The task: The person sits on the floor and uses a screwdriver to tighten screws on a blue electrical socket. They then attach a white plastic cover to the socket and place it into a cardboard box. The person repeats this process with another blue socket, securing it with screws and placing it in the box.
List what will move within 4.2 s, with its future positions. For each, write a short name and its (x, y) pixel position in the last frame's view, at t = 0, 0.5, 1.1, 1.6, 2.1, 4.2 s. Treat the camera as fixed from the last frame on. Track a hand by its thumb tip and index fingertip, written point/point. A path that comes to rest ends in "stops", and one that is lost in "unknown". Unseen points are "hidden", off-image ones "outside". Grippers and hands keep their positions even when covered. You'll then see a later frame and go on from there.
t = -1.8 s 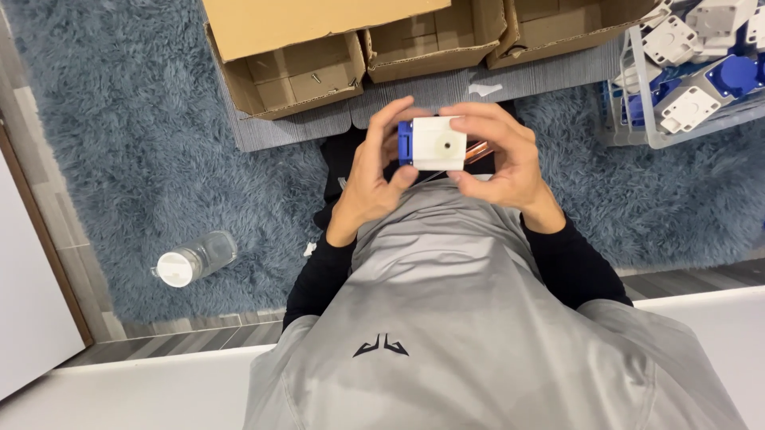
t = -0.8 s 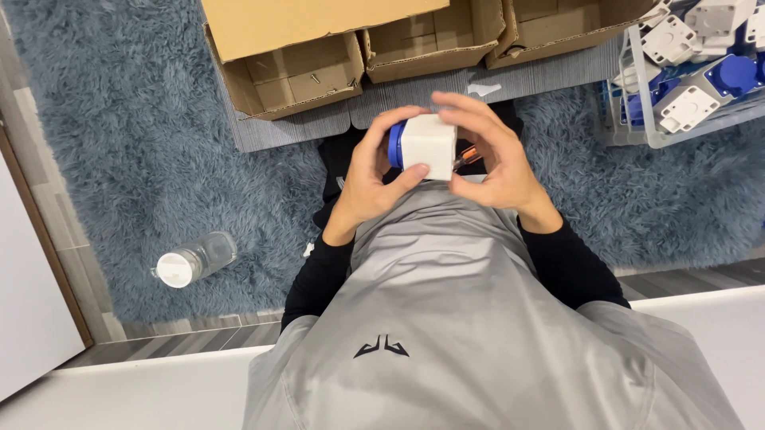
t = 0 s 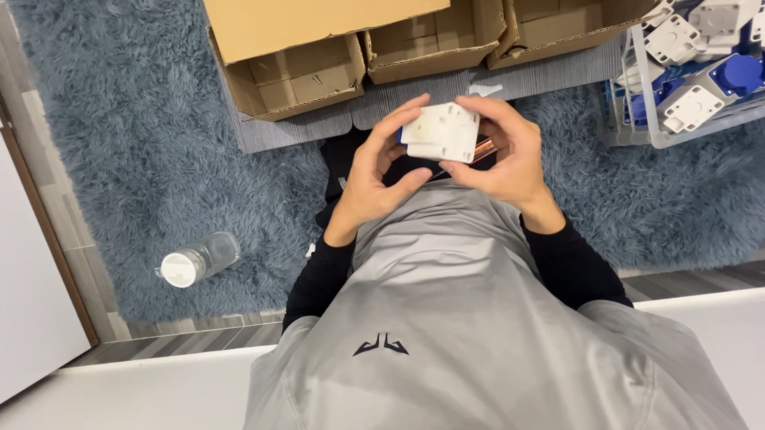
assembled blue and white socket: (440, 133) (419, 128) (433, 141) (434, 146) (465, 159) hidden
left hand: (433, 172)/(421, 107) (441, 171)/(413, 109) (449, 189)/(420, 102) (443, 172)/(435, 125) (451, 173)/(445, 125) unknown
right hand: (441, 164)/(461, 97) (439, 178)/(443, 110) (436, 172)/(443, 120) (454, 172)/(444, 99) (469, 181)/(463, 122) unknown

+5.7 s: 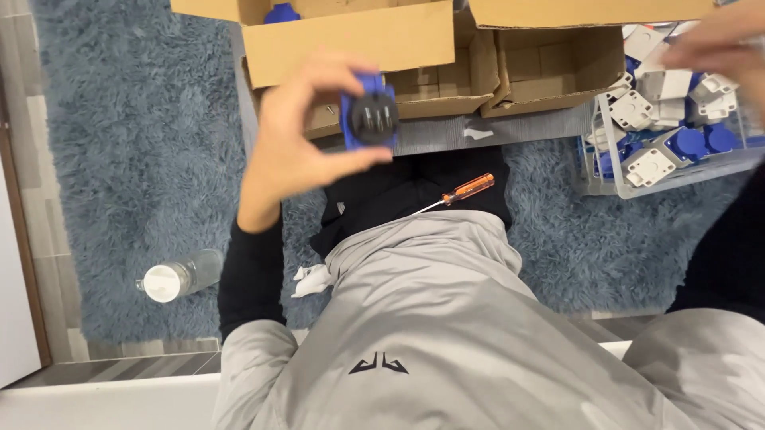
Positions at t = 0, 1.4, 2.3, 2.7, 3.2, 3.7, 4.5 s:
blue socket face with flip lid: (369, 117) (418, 146) (413, 139) stops
black rubber gasket: hidden hidden (535, 112) (441, 157) (418, 147) (413, 138) (413, 137)
left hand: (392, 151)/(361, 87) (430, 165)/(418, 132) (424, 163)/(406, 123) (421, 169)/(412, 146) (405, 156)/(413, 154) (400, 147)/(407, 145) (404, 147)/(409, 144)
right hand: (668, 59)/(619, 50) (508, 109)/(511, 84) (545, 92)/(569, 75) (455, 144)/(462, 133) (432, 145)/(430, 138) (425, 144)/(423, 144) (424, 140)/(423, 137)

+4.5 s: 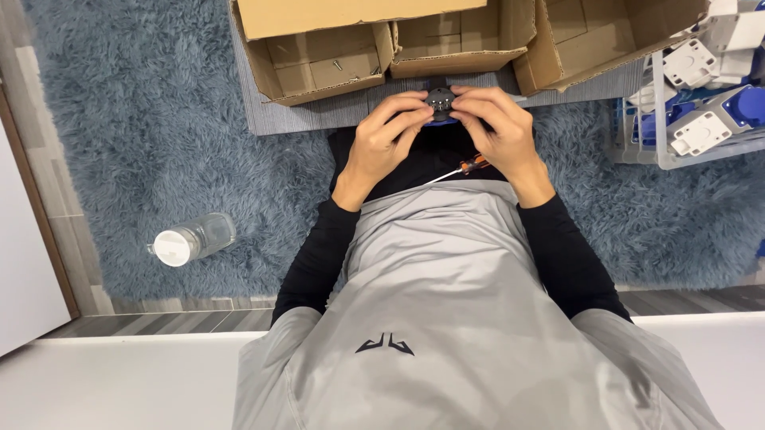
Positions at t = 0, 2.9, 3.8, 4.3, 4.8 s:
blue socket face with flip lid: (440, 103) (409, 137) (433, 147) (438, 148) (416, 168)
black rubber gasket: (440, 103) (410, 138) hidden hidden hidden
white plastic socket housing: hidden outside (461, 138) (460, 140) (416, 135)
left hand: (429, 115)/(435, 111) (412, 159)/(404, 104) (444, 174)/(437, 126) (445, 175)/(447, 132) (430, 187)/(414, 101)
right hand: (452, 106)/(451, 103) (689, 45)/outside (442, 159)/(443, 111) (440, 158)/(442, 115) (417, 172)/(419, 134)

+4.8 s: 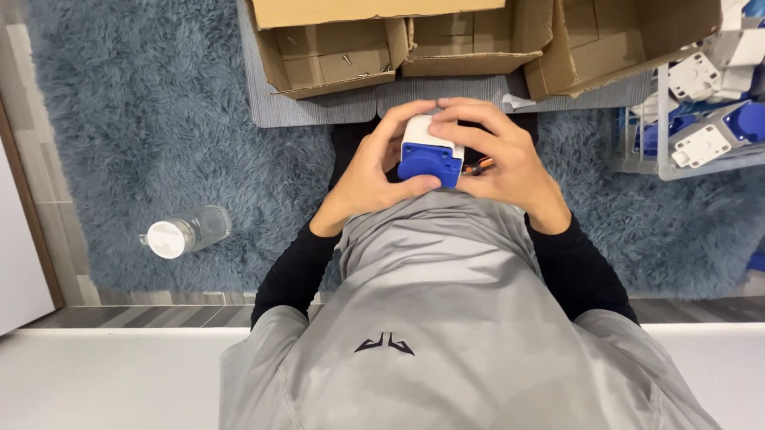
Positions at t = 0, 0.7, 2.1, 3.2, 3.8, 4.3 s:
blue socket face with flip lid: (429, 166) (416, 122) (410, 107) (411, 108) (397, 122) (403, 123)
white plastic socket housing: (430, 133) (413, 101) (408, 88) (412, 90) (409, 104) (415, 103)
small white round plug: hidden hidden hidden hidden (463, 105) (448, 115)
left hand: (442, 186)/(429, 99) (429, 134)/(412, 83) (422, 119)/(414, 77) (421, 113)/(418, 80) (408, 126)/(408, 88) (412, 128)/(411, 88)
right hand: (429, 171)/(434, 132) (431, 44)/(448, 60) (409, 21)/(418, 25) unknown

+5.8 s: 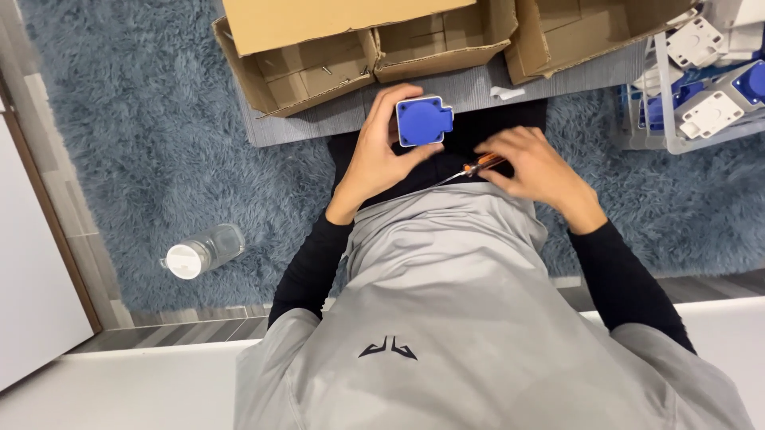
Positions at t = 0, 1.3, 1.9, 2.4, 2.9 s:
blue socket face with flip lid: (423, 122) (420, 100) (420, 98) (401, 107) (401, 107)
white plastic socket housing: (420, 115) (414, 109) (412, 108) (396, 118) (396, 118)
orange-handled screwdriver: (475, 166) (336, 53) (371, 26) outside outside
small metal screw: hidden hidden (323, 84) (315, 54) (323, 64)
left hand: (444, 152)/(418, 90) (431, 131)/(397, 79) (431, 129)/(388, 82) (324, 100)/(297, 79) (332, 68)/(330, 50)
right hand: (479, 174)/(479, 154) (357, 35)/(374, 2) (383, 5)/outside outside outside

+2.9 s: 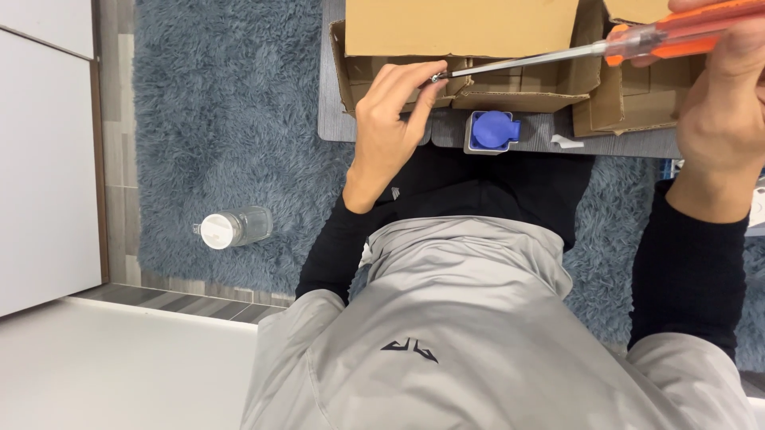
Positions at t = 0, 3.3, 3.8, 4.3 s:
orange-handled screwdriver: (622, 44) hidden hidden (562, 59)
small metal screw: (438, 76) hidden hidden (532, 114)
left hand: (438, 83)/(442, 67) (510, 152)/(490, 133) stops

